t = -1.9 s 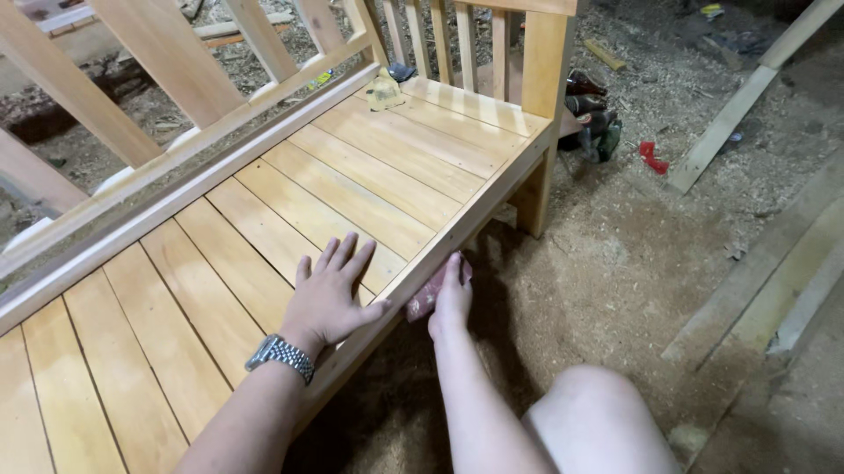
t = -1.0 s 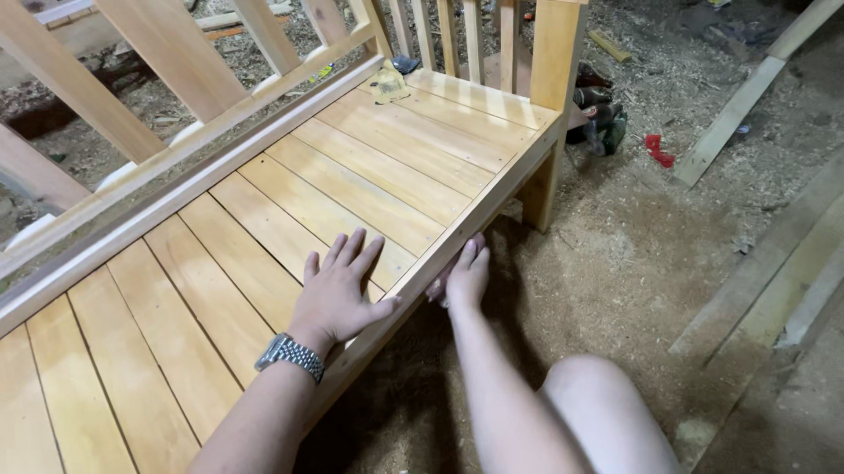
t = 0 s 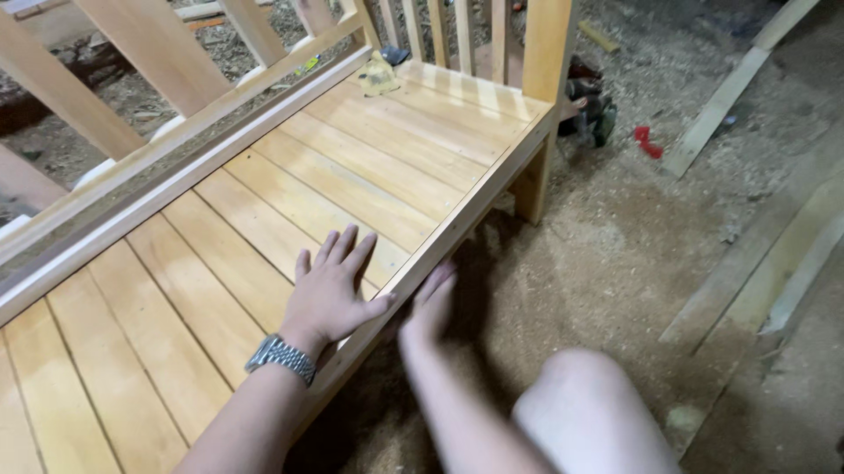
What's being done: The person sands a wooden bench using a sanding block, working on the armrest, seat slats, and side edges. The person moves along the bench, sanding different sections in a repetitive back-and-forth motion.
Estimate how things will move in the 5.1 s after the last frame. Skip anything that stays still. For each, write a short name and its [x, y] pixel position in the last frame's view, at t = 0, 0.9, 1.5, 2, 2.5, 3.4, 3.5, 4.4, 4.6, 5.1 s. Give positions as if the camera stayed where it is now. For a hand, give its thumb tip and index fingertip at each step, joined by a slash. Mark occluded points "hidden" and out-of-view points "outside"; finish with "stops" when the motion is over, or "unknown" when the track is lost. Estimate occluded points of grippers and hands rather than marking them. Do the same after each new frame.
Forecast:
folded reddish sandpaper: [431, 280] [468, 253] [458, 251] [456, 250] [416, 293] [424, 294] [441, 268] [411, 300] [452, 254] [469, 236]
right hand: [442, 271]/[442, 258] [456, 246]/[462, 240] [449, 247]/[472, 234] [457, 253]/[455, 241] [417, 294]/[415, 286] [399, 304]/[415, 284] [432, 265]/[439, 248] [413, 300]/[419, 280] [442, 258]/[450, 245] [465, 232]/[458, 222]

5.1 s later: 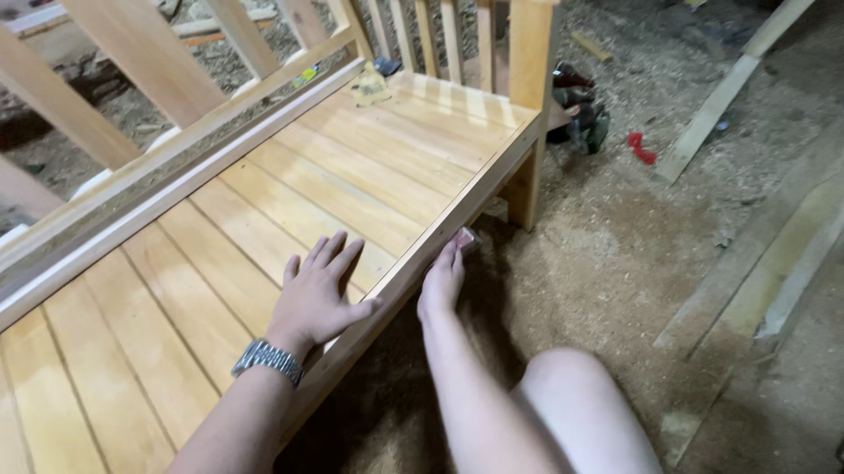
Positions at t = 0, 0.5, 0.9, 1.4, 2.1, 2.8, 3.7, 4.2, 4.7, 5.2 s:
folded reddish sandpaper: [460, 242] [441, 238] [378, 316] [428, 249] [453, 215] [493, 181] [515, 184] [499, 196] [503, 192] [492, 205]
left hand: [379, 308]/[356, 240] [365, 277]/[358, 243] [356, 274]/[355, 244] [379, 312]/[375, 240] [409, 287]/[380, 222] [423, 267]/[420, 210] [424, 267]/[425, 209] [425, 267]/[424, 207] [426, 264]/[403, 196] [424, 261]/[404, 193]
right hand: [456, 239]/[450, 229] [423, 223]/[465, 216] [359, 304]/[407, 286] [412, 230]/[451, 232] [435, 208]/[477, 205] [482, 164]/[509, 163] [473, 187]/[489, 168] [454, 199]/[474, 175] [463, 201]/[485, 181] [453, 212]/[478, 190]

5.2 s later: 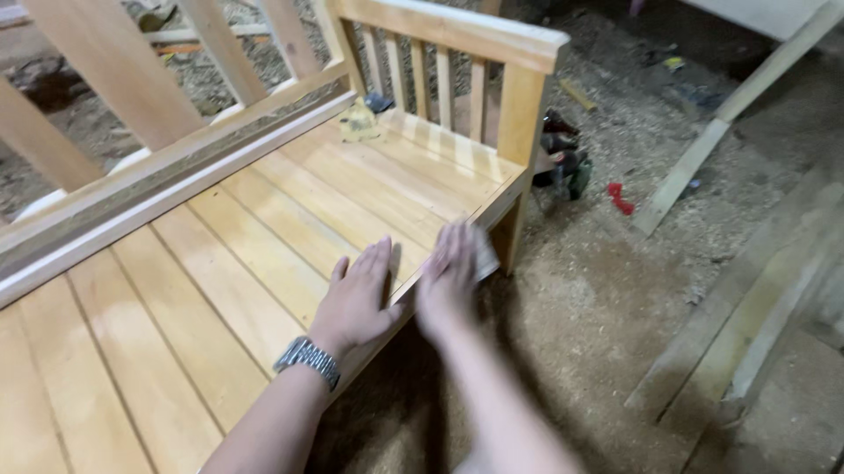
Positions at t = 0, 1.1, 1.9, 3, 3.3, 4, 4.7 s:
folded reddish sandpaper: [472, 253] [458, 266] [455, 249] [502, 217] [501, 216] [470, 252] [494, 245]
left hand: [399, 309]/[383, 236] [410, 296]/[404, 249] [406, 295]/[401, 248] [410, 300]/[410, 238] [408, 302]/[409, 237] [407, 301]/[409, 231] [407, 300]/[410, 230]
right hand: [432, 258]/[459, 235] [446, 260]/[444, 251] [443, 246]/[459, 232] [491, 212]/[504, 206] [494, 202]/[489, 206] [466, 240]/[455, 233] [491, 233]/[491, 231]

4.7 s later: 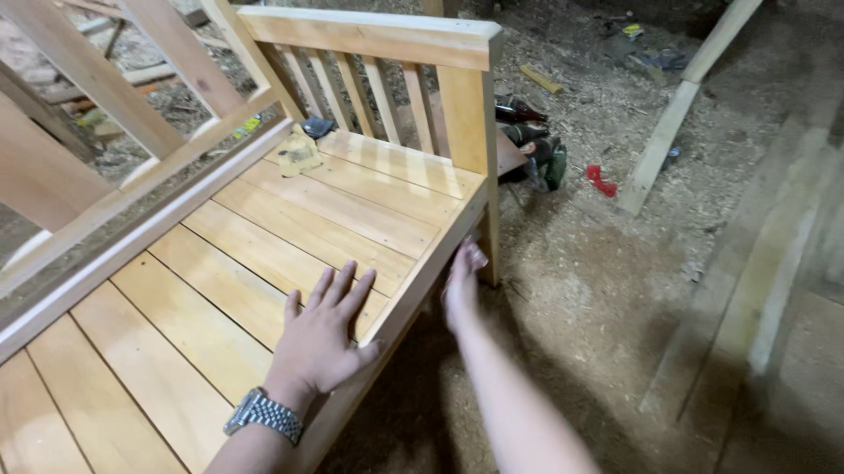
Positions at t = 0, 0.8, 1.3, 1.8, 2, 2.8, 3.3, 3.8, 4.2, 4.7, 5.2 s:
folded reddish sandpaper: [473, 257] [446, 287] [432, 312] [418, 327] [434, 307] [372, 317] [408, 284] [423, 292] [478, 227] [496, 220] [501, 211]
left hand: [379, 347]/[371, 266] [382, 343]/[372, 265] [391, 331]/[378, 262] [379, 330]/[362, 275] [355, 352]/[350, 308] [301, 329]/[295, 293] [357, 365]/[319, 302] [400, 306]/[395, 255] [421, 269]/[407, 227] [432, 253]/[415, 218] [435, 243]/[417, 209]
right hand: [467, 245]/[469, 241] [440, 279]/[421, 275] [422, 303]/[419, 293] [405, 316]/[383, 311] [415, 297]/[447, 266] [331, 370]/[340, 336] [370, 330]/[371, 289] [403, 292]/[422, 264] [467, 222]/[458, 220] [482, 217]/[472, 220] [477, 215]/[487, 213]

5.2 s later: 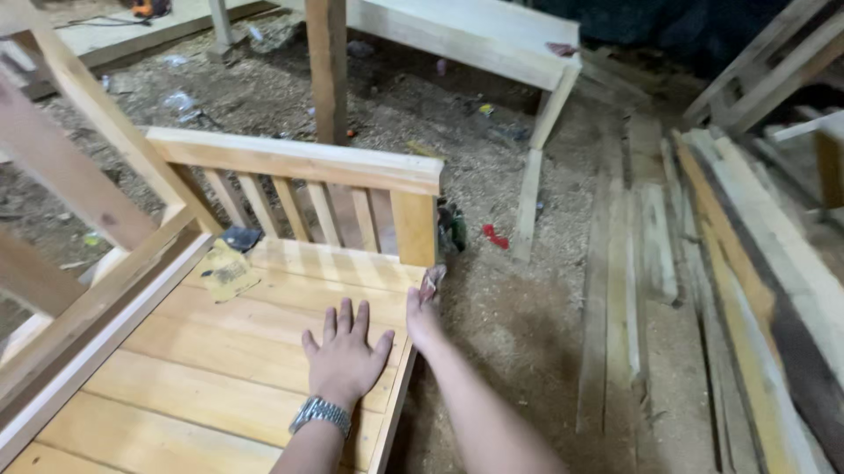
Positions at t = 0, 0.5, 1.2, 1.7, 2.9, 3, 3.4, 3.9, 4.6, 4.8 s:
folded reddish sandpaper: [431, 283] [422, 317] [417, 286] [424, 263] [424, 262] [426, 245] [423, 247] [425, 235] [406, 212] [406, 215]
left hand: [391, 335]/[362, 302] [390, 337]/[353, 301] [393, 309]/[368, 277] [401, 301]/[366, 265] stops
right hand: [412, 292]/[417, 286] [407, 317]/[405, 314] [405, 289]/[394, 285] [417, 258]/[412, 254] [417, 256]/[416, 254] [423, 241]/[415, 251] [418, 244]/[419, 236] [419, 230]/[414, 221] [381, 215]/[404, 195] [384, 210]/[412, 182]

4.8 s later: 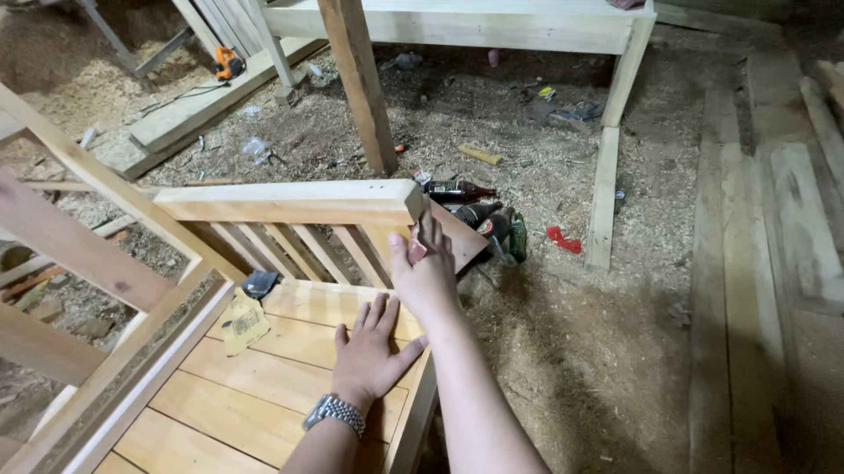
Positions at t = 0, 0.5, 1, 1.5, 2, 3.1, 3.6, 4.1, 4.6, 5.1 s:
folded reddish sandpaper: [419, 242] [424, 233] [439, 197] [444, 192] [455, 198] [450, 204] [433, 195] [443, 189] [445, 203] [425, 241]
right hand: [391, 240]/[424, 203] [392, 255]/[401, 243] [432, 190]/[436, 187] [427, 180]/[433, 172] [440, 192]/[418, 192] [433, 204]/[415, 203] [416, 182]/[434, 162] [424, 181]/[426, 199] [441, 188]/[440, 191] [401, 246]/[434, 207]

